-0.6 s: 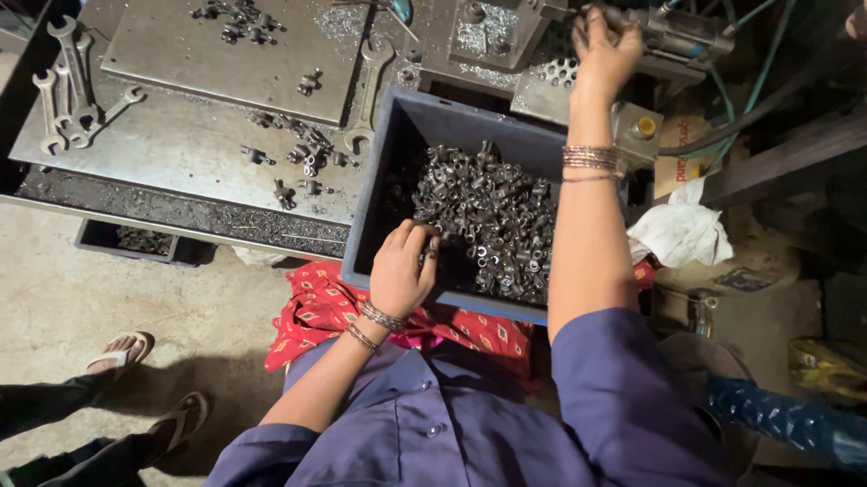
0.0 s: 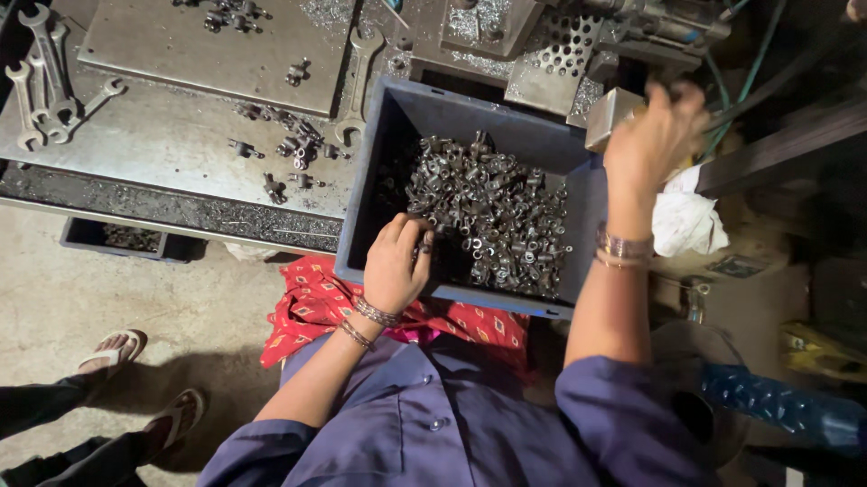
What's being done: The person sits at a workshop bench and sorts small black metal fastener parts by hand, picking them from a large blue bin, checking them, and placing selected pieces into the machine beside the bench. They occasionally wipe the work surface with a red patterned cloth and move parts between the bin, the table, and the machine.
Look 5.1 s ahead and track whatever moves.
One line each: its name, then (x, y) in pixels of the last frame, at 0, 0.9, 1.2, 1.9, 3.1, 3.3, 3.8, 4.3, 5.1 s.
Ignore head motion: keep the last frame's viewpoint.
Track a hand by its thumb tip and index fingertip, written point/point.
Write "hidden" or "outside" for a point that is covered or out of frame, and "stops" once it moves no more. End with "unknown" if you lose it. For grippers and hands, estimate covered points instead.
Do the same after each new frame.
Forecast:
small black metal fasteners: hidden hidden (444, 231) (446, 227) (446, 230) (445, 230) (445, 229) (445, 229) (459, 217)
left hand: (427, 236)/(425, 229) (435, 233)/(442, 198) (435, 237)/(427, 208) (437, 238)/(430, 229) stops
right hand: (644, 111)/(645, 87) (424, 259)/(425, 228) (434, 250)/(435, 234) (440, 240)/(436, 225) (439, 245)/(433, 228) (439, 246)/(433, 228) (439, 246)/(433, 227) (438, 244)/(432, 227) (451, 225)/(449, 216)

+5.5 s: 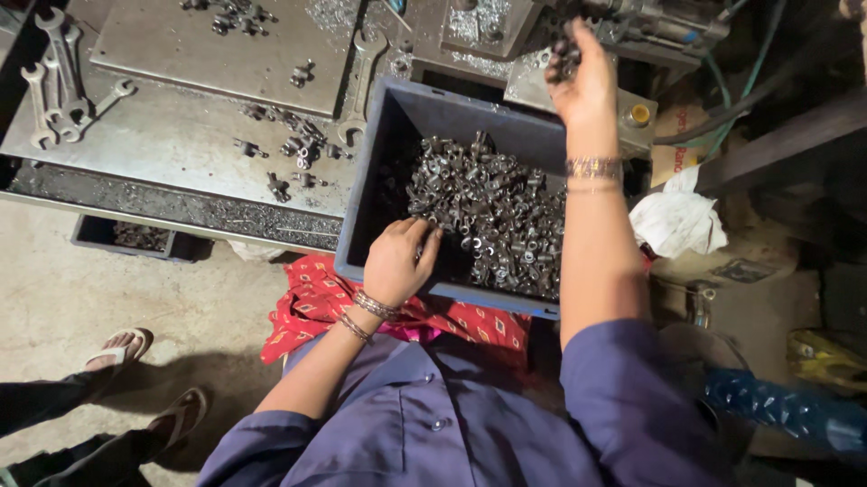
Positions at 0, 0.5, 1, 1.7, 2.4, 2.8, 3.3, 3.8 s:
small black metal fasteners: (564, 57) (578, 17) (581, 40) hidden hidden hidden hidden hidden
left hand: (438, 233)/(427, 237) (439, 230)/(426, 237) (436, 233)/(427, 236) (436, 233)/(428, 235) (437, 237)/(432, 235) (439, 246)/(415, 196) (442, 256)/(425, 201) (439, 248)/(432, 214)
right hand: (574, 19)/(569, 28) outside/(585, 18) (588, 22)/(588, 9) (609, 15)/(609, 5) (617, 156)/(639, 112) (423, 264)/(420, 219) (431, 257)/(421, 236) (432, 254)/(438, 226)

